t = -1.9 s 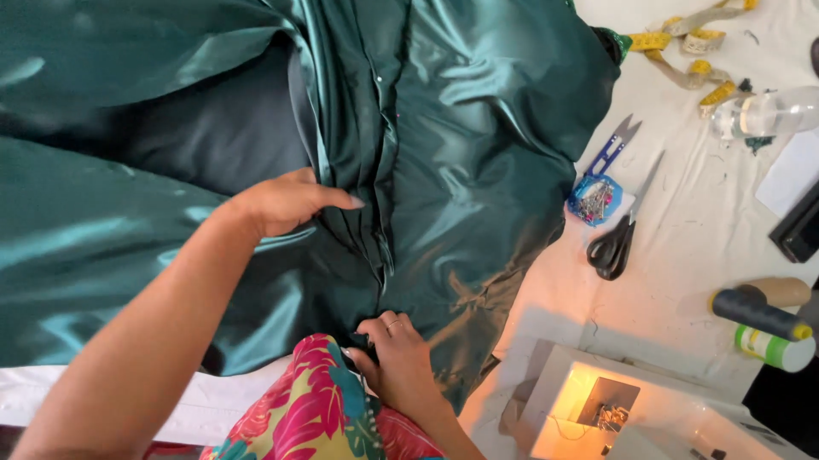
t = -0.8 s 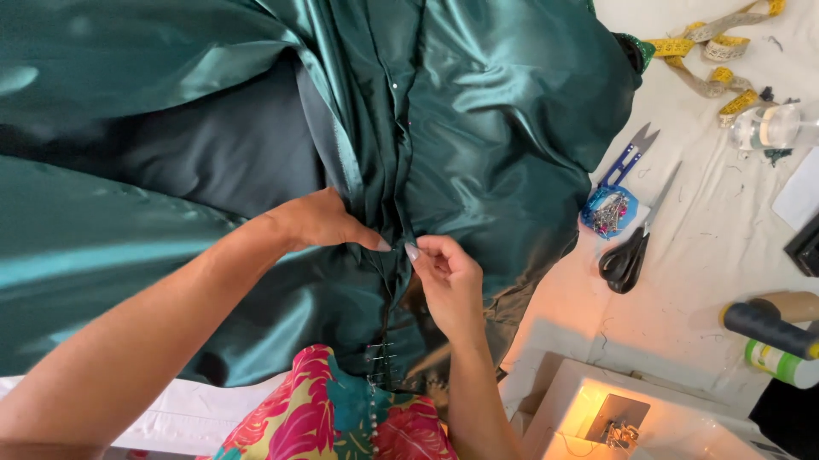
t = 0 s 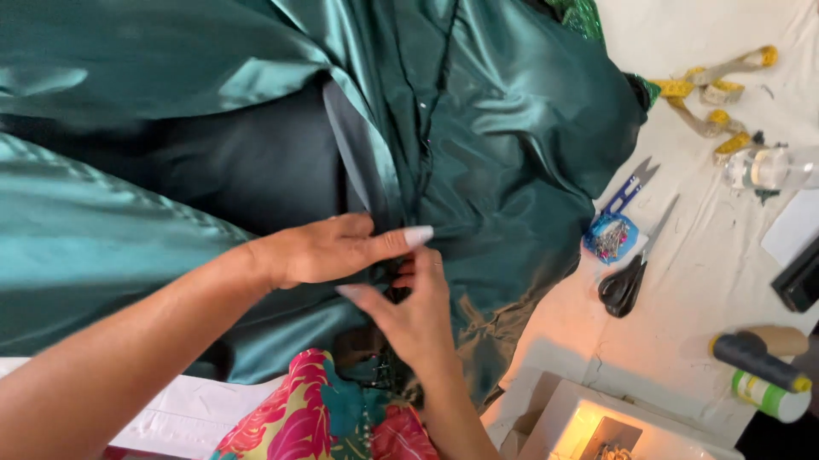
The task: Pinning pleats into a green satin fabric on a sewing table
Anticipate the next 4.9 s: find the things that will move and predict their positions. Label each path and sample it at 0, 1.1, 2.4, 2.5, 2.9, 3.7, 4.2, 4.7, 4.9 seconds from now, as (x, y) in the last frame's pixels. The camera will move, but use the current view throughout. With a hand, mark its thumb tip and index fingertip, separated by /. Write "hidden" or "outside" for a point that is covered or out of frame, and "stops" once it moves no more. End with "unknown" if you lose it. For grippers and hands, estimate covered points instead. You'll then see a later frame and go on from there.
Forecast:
left hand: (426, 231)/(365, 262) (380, 270)/(384, 238) (389, 256)/(392, 254) (381, 255)/(387, 252) (390, 255)/(398, 253) (423, 305)/(397, 257) (381, 308)/(374, 288) (369, 319)/(397, 295) (381, 291)/(386, 281)
right hand: (349, 286)/(397, 248) (414, 239)/(418, 236) (422, 258)/(422, 238) (423, 262)/(425, 241) (422, 270)/(456, 229) (568, 345)/(562, 340) (367, 280)/(414, 286) (417, 263)/(408, 269) (419, 263)/(405, 266)

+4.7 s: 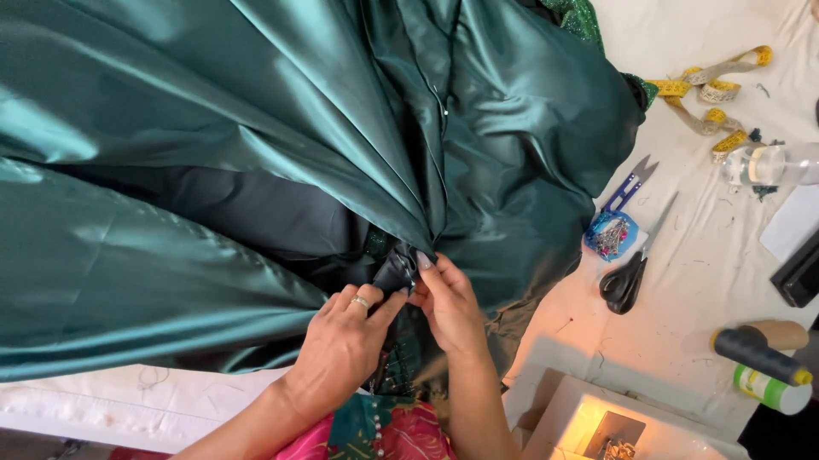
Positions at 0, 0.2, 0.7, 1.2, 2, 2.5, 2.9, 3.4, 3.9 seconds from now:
green satin dress: (346, 179) (345, 178) (344, 172) (341, 170) (344, 167) (339, 167) (337, 169) (326, 172) (326, 172)
left hand: (377, 314)/(404, 291) (388, 286)/(392, 277) (406, 279)/(407, 277) (398, 263)/(393, 258) (392, 264)/(381, 259) (357, 265)/(360, 258) (324, 329)/(344, 319) (385, 350)/(370, 269) (285, 346)/(272, 284)
right hand: (422, 260)/(413, 266) (424, 260)/(411, 263) (420, 250)/(412, 268) (401, 258)/(403, 274) (396, 259)/(394, 266) (390, 259)/(392, 269) (401, 353)/(432, 299) (574, 352)/(573, 326) (498, 369)/(520, 380)

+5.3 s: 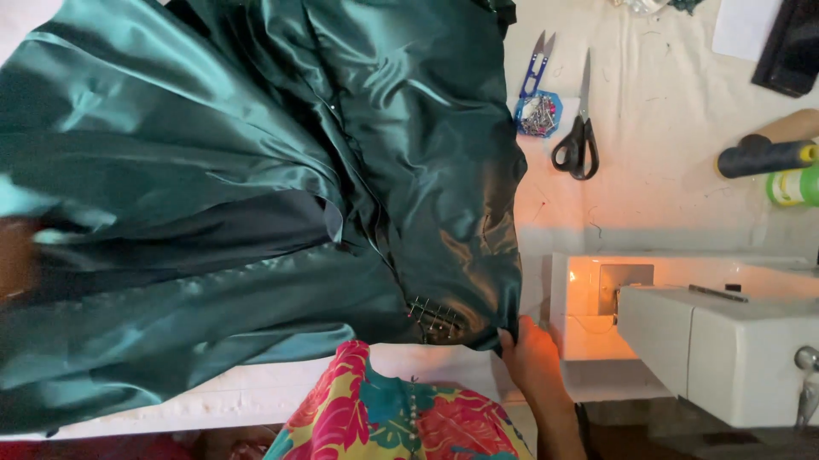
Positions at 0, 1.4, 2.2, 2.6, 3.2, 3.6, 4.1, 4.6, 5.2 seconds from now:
left hand: (90, 238)/(87, 222) (156, 320)/(140, 320) (173, 89)/(156, 69) (275, 214)/(268, 186) (374, 275)/(378, 251) (368, 276)/(376, 251) (371, 280)/(382, 252) stops
right hand: (503, 333)/(514, 336) (375, 335)/(366, 330) (366, 358)/(369, 343) (382, 323)/(376, 308) (392, 253)/(394, 243) (394, 253)/(395, 248) (396, 252)/(395, 244) (395, 254)/(394, 246) (394, 263)/(392, 248)

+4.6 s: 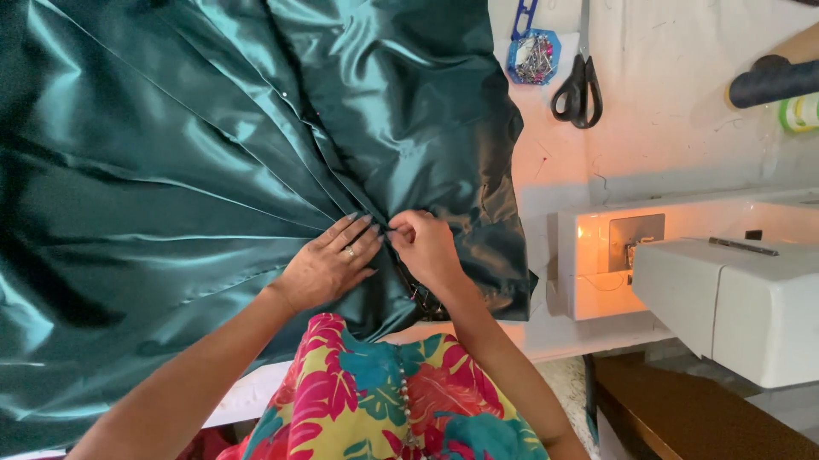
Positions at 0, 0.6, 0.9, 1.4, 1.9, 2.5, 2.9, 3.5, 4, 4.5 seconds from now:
green satin dress: (258, 188) (263, 188) (263, 187) (266, 185) (273, 186) (276, 185) (274, 184) (271, 185) stops
left hand: (376, 270)/(383, 239) (378, 271)/(385, 238) (375, 267)/(385, 237) (378, 255)/(385, 230) (379, 259)/(385, 229) (380, 258)/(384, 227) (380, 259)/(384, 227) (379, 257)/(382, 227) (342, 229)/(353, 214) (357, 220)/(357, 209)
right hand: (395, 234)/(393, 225) (395, 244)/(392, 229) (398, 246)/(390, 234) (398, 251)/(386, 237) (417, 260)/(415, 239) (410, 261)/(401, 245) (405, 235)/(401, 226) (397, 240)/(388, 232) (399, 239)/(383, 227) (398, 241)/(383, 227)

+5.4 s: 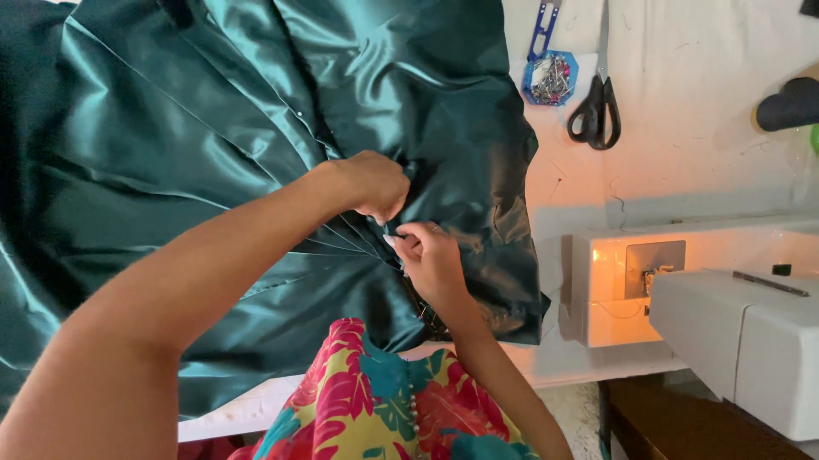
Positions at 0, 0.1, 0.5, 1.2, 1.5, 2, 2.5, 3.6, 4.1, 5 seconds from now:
green satin dress: (271, 201) (271, 201) (270, 201) (268, 202) (259, 205) (253, 210) (254, 212) stops
left hand: (378, 221)/(382, 220) (378, 221)/(382, 220) (375, 214)/(380, 218) (370, 296)/(372, 246) (366, 299)/(365, 242) (365, 295)/(361, 240) (368, 304)/(366, 251) (378, 296)/(379, 248) (379, 294)/(375, 243) (379, 290)/(373, 240)

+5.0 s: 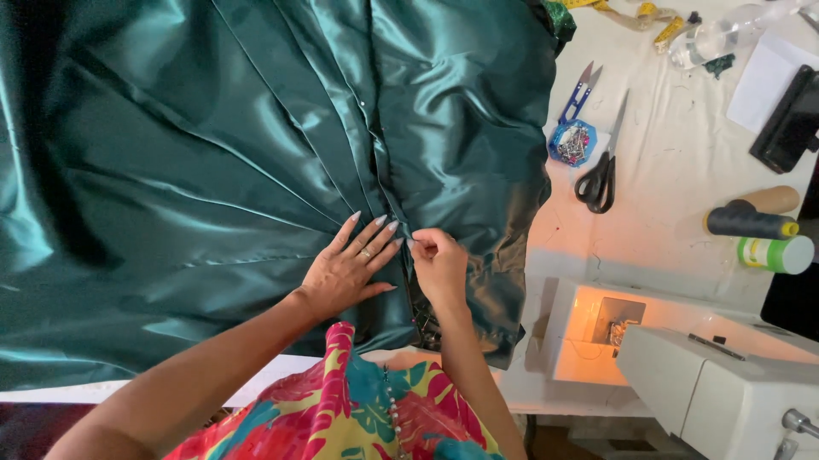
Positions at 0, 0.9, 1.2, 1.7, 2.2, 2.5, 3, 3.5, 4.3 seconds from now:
green satin dress: (297, 188) (297, 188) (298, 187) (299, 184) (311, 179) (314, 177) (317, 175) (315, 177) (311, 179)
left hand: (397, 286)/(404, 238) (393, 283)/(398, 237) (389, 276)/(395, 234) (392, 269)/(390, 225) (403, 228)/(396, 232) (399, 234)/(401, 230) (401, 221)/(401, 222) (395, 230)/(400, 225) (401, 212)/(398, 217)
right hand: (413, 244)/(413, 238) (406, 250)/(404, 240) (406, 249)/(401, 242) (402, 259)/(396, 242) (412, 259)/(405, 240) (424, 261)/(423, 242) (414, 251)/(417, 242) stops

